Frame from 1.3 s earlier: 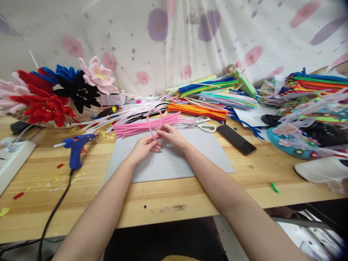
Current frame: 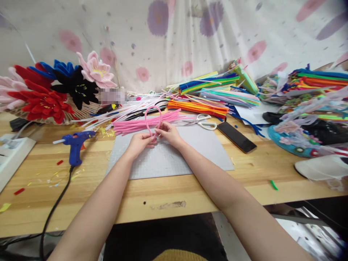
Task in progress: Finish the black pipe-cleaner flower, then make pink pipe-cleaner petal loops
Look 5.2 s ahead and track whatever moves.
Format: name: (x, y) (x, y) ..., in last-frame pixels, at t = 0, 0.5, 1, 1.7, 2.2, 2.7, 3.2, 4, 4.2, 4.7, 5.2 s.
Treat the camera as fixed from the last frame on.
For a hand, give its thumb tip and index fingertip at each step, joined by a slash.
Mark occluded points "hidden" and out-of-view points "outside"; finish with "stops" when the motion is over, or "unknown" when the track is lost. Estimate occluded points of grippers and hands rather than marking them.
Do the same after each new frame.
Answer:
white-handled scissors: (201, 122) (201, 122) (201, 122) (201, 122) (201, 122) (201, 122) (201, 122) (205, 123) (210, 125) (173, 126) (168, 136)
pink pipe cleaner: (153, 107) (153, 107) (163, 117) (165, 132) (165, 133) (166, 134) (151, 136) (146, 131) (147, 131) (141, 132) (144, 132)
left hand: (158, 137)/(157, 136) (160, 141)/(158, 139) (160, 143)/(158, 142) (158, 147)/(160, 145) (160, 148)/(161, 145) (160, 150)/(160, 148) (157, 134)/(158, 135) (151, 134)/(149, 134) (150, 133)/(150, 135) (144, 135)/(141, 133) (148, 130)/(144, 131)
right hand: (153, 130)/(157, 129) (153, 132)/(156, 130) (160, 136)/(152, 134) (170, 115)/(169, 120) (171, 115)/(171, 119) (172, 114)/(171, 121) (165, 117)/(164, 122) (210, 124)/(207, 120) (211, 128)/(207, 124) (173, 120)/(167, 134) (169, 123)/(161, 145)

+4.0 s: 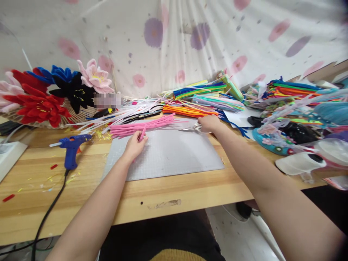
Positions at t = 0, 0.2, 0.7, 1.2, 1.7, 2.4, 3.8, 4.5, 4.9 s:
white-handled scissors: (198, 127) (202, 128) (169, 129) (164, 138) (163, 137) (163, 135) (190, 133) stops
pink pipe cleaner: (142, 134) (144, 134) (138, 135) (141, 135) (150, 135) (152, 136) (151, 143) stops
pink pipe cleaner: hidden hidden hidden hidden hidden hidden hidden (160, 128) (155, 108)
left hand: (147, 137)/(145, 137) (147, 136)/(146, 138) (141, 139)/(138, 136) (145, 133)/(141, 135) (154, 138)/(154, 136) (152, 138)/(155, 139) (137, 131)/(140, 130) (145, 132)/(144, 131) (145, 130)/(149, 133)
right hand: (202, 128)/(199, 123) (203, 131)/(200, 127) (168, 123)/(163, 137) (164, 126)/(158, 147) (166, 124)/(156, 144) (166, 124)/(160, 142) (168, 133)/(167, 122) (181, 120)/(178, 120) (168, 124)/(169, 125)

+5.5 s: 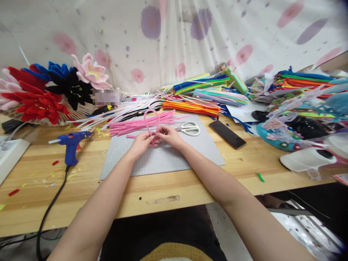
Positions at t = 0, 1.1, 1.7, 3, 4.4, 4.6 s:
white-handled scissors: (185, 129) (185, 129) (183, 128) (163, 131) (185, 127) (188, 130)
pink pipe cleaner: (152, 109) (164, 132) (146, 127) (145, 123) (149, 139) hidden
left hand: (157, 136)/(159, 135) (159, 151)/(160, 150) (141, 140)/(142, 140) (137, 133)/(138, 132) (137, 138)/(141, 133) (138, 129)/(140, 125)
right hand: (155, 134)/(157, 135) (169, 121)/(175, 125) (186, 130)/(183, 124) (167, 119)/(156, 138) (181, 133)/(183, 129) (188, 135)/(186, 129)

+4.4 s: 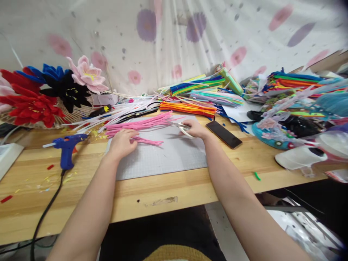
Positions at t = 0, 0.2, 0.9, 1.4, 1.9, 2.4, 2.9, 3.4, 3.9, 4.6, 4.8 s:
pink pipe cleaner: hidden hidden hidden (156, 120) (147, 112) (151, 109) (151, 112) (151, 113) (162, 131) (162, 132) (162, 134)
left hand: (134, 140)/(139, 135) (135, 131)/(137, 127) (134, 123)/(136, 122) (142, 128)/(143, 125) (131, 124)/(132, 126) (152, 138)/(152, 139) (157, 142)/(156, 142) (158, 145)/(157, 145) (159, 154)/(157, 152) stops
right hand: (178, 133)/(180, 130) (186, 136)/(184, 130) (189, 129)/(185, 125) (170, 120)/(167, 118) (163, 122)/(163, 127) (158, 129)/(161, 131) (155, 133)/(158, 134) (154, 134)/(158, 135) (168, 123)/(170, 126) (166, 121)/(169, 125) (166, 119)/(169, 122)

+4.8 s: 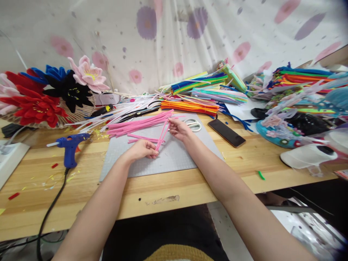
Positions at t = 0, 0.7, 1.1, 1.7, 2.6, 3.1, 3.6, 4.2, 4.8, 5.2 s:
white-handled scissors: (190, 125) (184, 127) (185, 126) (167, 123) (165, 123) (165, 126) (180, 121) (179, 129) (182, 131) (184, 130)
pink pipe cleaner: (163, 133) (146, 126) (136, 123) (138, 121) (149, 128) (142, 127) (146, 138) hidden hidden hidden
pink pipe cleaner: hidden hidden hidden hidden hidden hidden hidden hidden (146, 121) (158, 120)
left hand: (160, 154)/(159, 153) (144, 144)/(144, 143) (129, 138)/(131, 136) (130, 137)/(131, 135) (138, 141)/(140, 140) (129, 136)/(131, 134) (133, 139)/(133, 136) (136, 129)/(136, 128) (129, 117)/(130, 117) (142, 130)/(142, 127)
right hand: (167, 118)/(170, 121) (188, 122)/(184, 119) (190, 127)/(187, 123) (171, 114)/(162, 130) (175, 112)/(163, 131) (170, 118)/(164, 136) (175, 122)/(176, 123) (182, 131)/(178, 126) (186, 132)/(182, 127) (177, 116)/(174, 115)

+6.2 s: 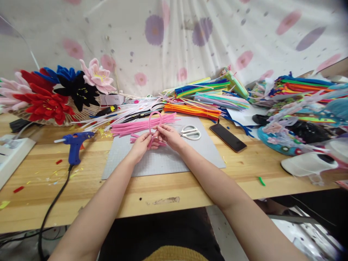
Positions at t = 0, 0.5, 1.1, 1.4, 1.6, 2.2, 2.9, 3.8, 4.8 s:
white-handled scissors: (186, 133) (186, 133) (186, 133) (184, 133) (184, 133) (182, 122) (170, 129) (170, 128) (193, 117)
pink pipe cleaner: (156, 112) (157, 122) (159, 133) (148, 128) (147, 128) (148, 125) (157, 131) (154, 129) (151, 137)
left hand: (155, 134)/(156, 135) (153, 135)/(155, 139) (150, 141)/(153, 146) (140, 136)/(142, 140) (138, 136)/(139, 140) (138, 136)/(139, 140) (149, 139)/(149, 143) (142, 138)/(145, 140) (137, 128)/(135, 127)
right hand: (157, 127)/(154, 129) (159, 128)/(160, 130) (167, 122)/(170, 126) (190, 131)/(186, 129) (191, 135)/(185, 131) (185, 114)/(176, 126) (174, 119)/(163, 134) (174, 118)/(167, 136) (188, 121)/(191, 119)

